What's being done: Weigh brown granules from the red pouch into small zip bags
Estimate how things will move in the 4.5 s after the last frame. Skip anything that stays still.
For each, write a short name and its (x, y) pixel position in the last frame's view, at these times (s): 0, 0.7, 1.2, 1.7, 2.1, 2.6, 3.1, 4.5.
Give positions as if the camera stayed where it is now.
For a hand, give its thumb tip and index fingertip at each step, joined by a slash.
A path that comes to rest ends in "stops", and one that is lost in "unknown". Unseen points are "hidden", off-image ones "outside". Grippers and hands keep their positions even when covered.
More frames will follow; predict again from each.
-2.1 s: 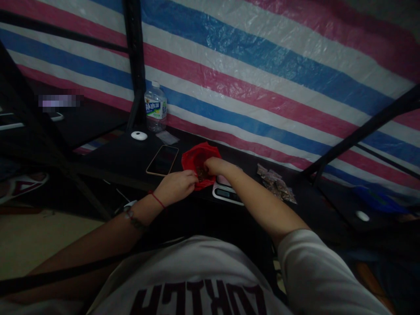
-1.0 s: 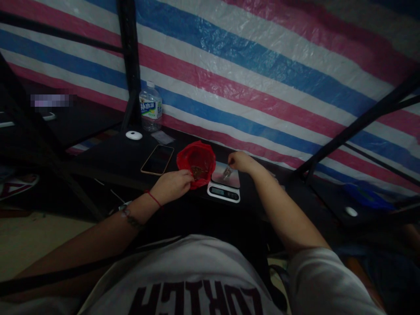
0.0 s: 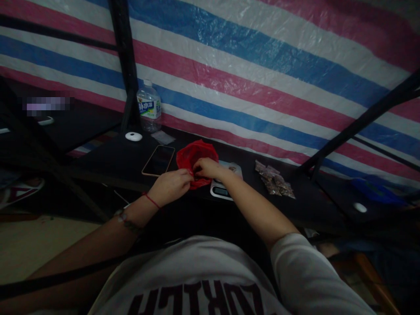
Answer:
right hand: (197, 175)/(193, 173) (198, 174)/(194, 174) (198, 174)/(194, 173) (199, 174)/(195, 173) (221, 158)/(215, 157) (237, 164)/(231, 163) (209, 170)/(208, 169) (202, 166)/(198, 164)

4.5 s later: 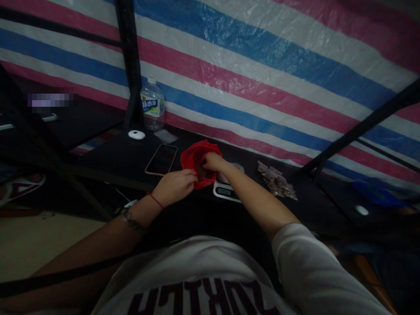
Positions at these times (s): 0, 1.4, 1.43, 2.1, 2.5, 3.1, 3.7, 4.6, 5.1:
right hand: (205, 166)/(201, 164) (203, 179)/(200, 180) (203, 179)/(200, 181) (198, 175)/(196, 175) (202, 170)/(198, 170) (195, 169)/(191, 168) (192, 169)/(190, 169) (223, 159)/(220, 158) (239, 165)/(237, 163)

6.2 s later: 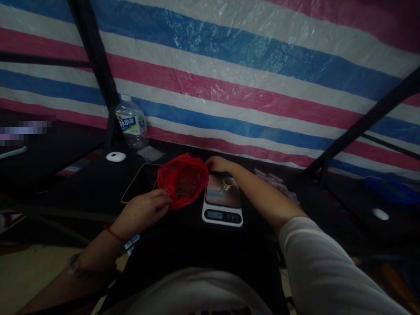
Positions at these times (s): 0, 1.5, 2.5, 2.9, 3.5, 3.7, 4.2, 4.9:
left hand: (168, 205)/(171, 205) (165, 207)/(169, 205) (153, 213)/(158, 210) (145, 205)/(154, 193) (159, 196)/(161, 197) (154, 195)/(158, 189) (164, 188)/(165, 184) (159, 197)/(165, 189)
right hand: (210, 171)/(205, 170) (230, 180)/(225, 177) (192, 192)/(186, 182) (173, 194)/(168, 193) (170, 197)/(164, 195) (176, 188)/(169, 189) (184, 200)/(188, 201) (181, 201)/(179, 203)

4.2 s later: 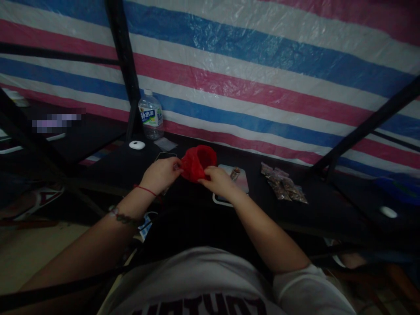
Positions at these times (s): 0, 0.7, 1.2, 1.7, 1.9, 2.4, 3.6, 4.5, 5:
red plastic pouch: (199, 164) (198, 170) stops
left hand: (181, 170)/(181, 168) (180, 175)/(183, 171) (177, 188)/(182, 190) (176, 189)/(182, 190) (176, 188)/(182, 190) (177, 188)/(183, 190) (186, 187)/(192, 186) stops
right hand: (199, 181)/(202, 183) (198, 181)/(195, 183) (194, 176)/(189, 174) (190, 179)/(185, 179) (193, 177)/(188, 175) (193, 175)/(188, 175) (238, 170)/(235, 168) (241, 167)/(237, 166) (198, 175)/(197, 172)

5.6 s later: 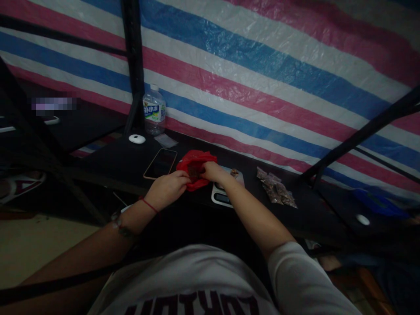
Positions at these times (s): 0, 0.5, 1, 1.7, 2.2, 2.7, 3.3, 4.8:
left hand: (186, 185)/(191, 184) (185, 185)/(190, 184) (185, 184)/(190, 184) (185, 184)/(190, 184) (188, 184)/(192, 184) (188, 185)/(192, 185) (188, 185)/(193, 185) (223, 193)/(229, 164)
right hand: (201, 176)/(201, 176) (203, 175)/(201, 175) (202, 175)/(200, 173) (204, 174)/(201, 173) (233, 159)/(230, 156) (235, 172)/(232, 169) (235, 170)/(232, 169) (225, 192)/(221, 196)

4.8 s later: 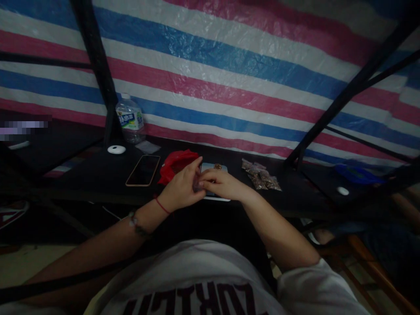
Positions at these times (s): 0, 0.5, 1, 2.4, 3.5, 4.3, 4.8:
small clear zip bag: (198, 182) (209, 167) (182, 151) (182, 157) (243, 171) (220, 175) (219, 175)
bunch of brown granules: (217, 166) (217, 166) (217, 166) (184, 159) (182, 170) (186, 177) (192, 188)
left hand: (202, 187)/(202, 159) (204, 178)/(205, 155) (194, 155)/(188, 151) (195, 164)/(190, 158) (180, 152)/(189, 152) (193, 161)/(195, 158) (206, 171)/(204, 171)
right hand: (201, 185)/(199, 190) (218, 171)/(207, 167) (219, 149)/(220, 145) (190, 158)/(183, 145) (238, 175)/(240, 166) (224, 178)/(223, 167) (226, 191)/(235, 197)

